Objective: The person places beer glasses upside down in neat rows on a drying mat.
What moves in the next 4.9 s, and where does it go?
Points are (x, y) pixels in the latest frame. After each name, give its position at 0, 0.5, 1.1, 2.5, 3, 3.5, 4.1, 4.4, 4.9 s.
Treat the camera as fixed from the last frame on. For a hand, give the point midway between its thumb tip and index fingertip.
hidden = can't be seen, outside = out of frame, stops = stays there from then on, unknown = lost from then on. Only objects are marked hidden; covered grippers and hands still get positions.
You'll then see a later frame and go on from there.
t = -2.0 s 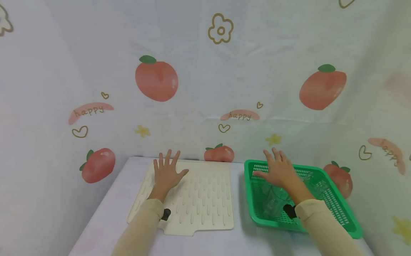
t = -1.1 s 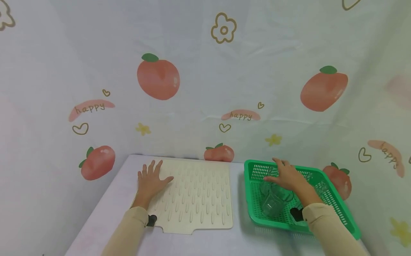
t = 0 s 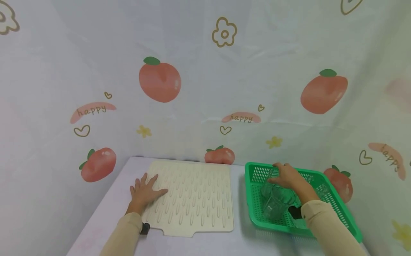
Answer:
clear glass beer mug: (270, 183) (270, 178) (271, 165) (236, 153) (223, 157) (209, 161) (196, 164) (190, 165) (184, 168)
right hand: (271, 174) (270, 169) (271, 156) (250, 150) (235, 155) (222, 159) (207, 162) (201, 163) (193, 166)

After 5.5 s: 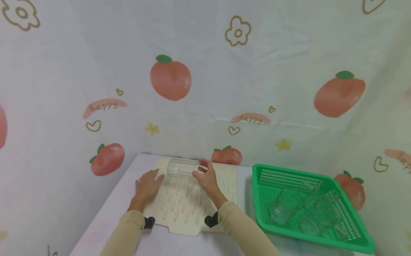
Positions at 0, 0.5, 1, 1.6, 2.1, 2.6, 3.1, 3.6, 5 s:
clear glass beer mug: (184, 169) (182, 170) (183, 170) (182, 171) (182, 173) (182, 171) (185, 167) (182, 166) (173, 165)
left hand: (158, 173) (162, 162) (172, 165) (175, 167) (179, 168) (171, 160) (155, 180) (157, 187) (156, 188)
right hand: (194, 167) (192, 169) (193, 170) (186, 175) (185, 178) (185, 177) (186, 174) (181, 171) (172, 169)

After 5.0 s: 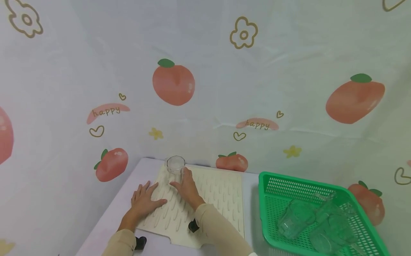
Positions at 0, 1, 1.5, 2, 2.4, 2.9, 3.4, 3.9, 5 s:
right hand: (175, 175) (177, 174) (183, 171) (190, 168) (197, 168) unknown

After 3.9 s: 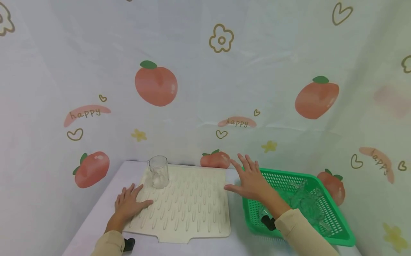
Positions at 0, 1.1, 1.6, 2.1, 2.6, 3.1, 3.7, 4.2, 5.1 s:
clear glass beer mug: (268, 212) (268, 212) (268, 212) (268, 212) (271, 205) (273, 195) (272, 181) (265, 176) (236, 175)
right hand: (227, 174) (265, 189) (267, 195) (266, 199) (267, 198) (270, 187) (277, 175) (275, 170) (246, 172)

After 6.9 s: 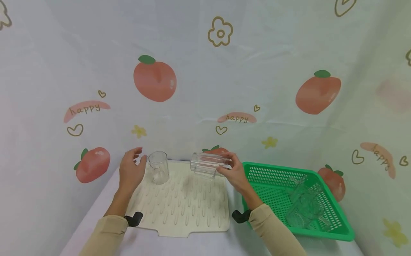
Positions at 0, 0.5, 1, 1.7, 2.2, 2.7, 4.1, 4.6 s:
clear glass beer mug: (209, 164) (205, 165) (201, 165) (198, 167) (197, 170) (196, 172) (203, 158) (204, 164)
left hand: (140, 153) (177, 152) (187, 156) (188, 161) (191, 165) (194, 173) (151, 161) (141, 174)
right hand: (218, 162) (214, 162) (210, 164) (204, 164) (201, 169) (195, 179) (198, 163) (201, 167)

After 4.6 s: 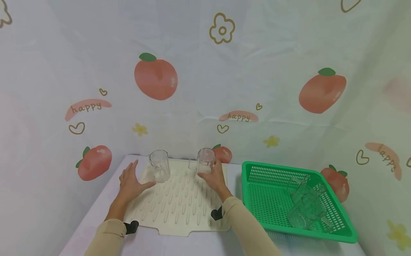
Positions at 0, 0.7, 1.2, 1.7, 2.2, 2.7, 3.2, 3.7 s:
left hand: (142, 172) (146, 184) stops
right hand: (203, 166) (202, 171) (202, 171) (201, 171) (203, 167) (202, 166) (208, 164) (223, 162)

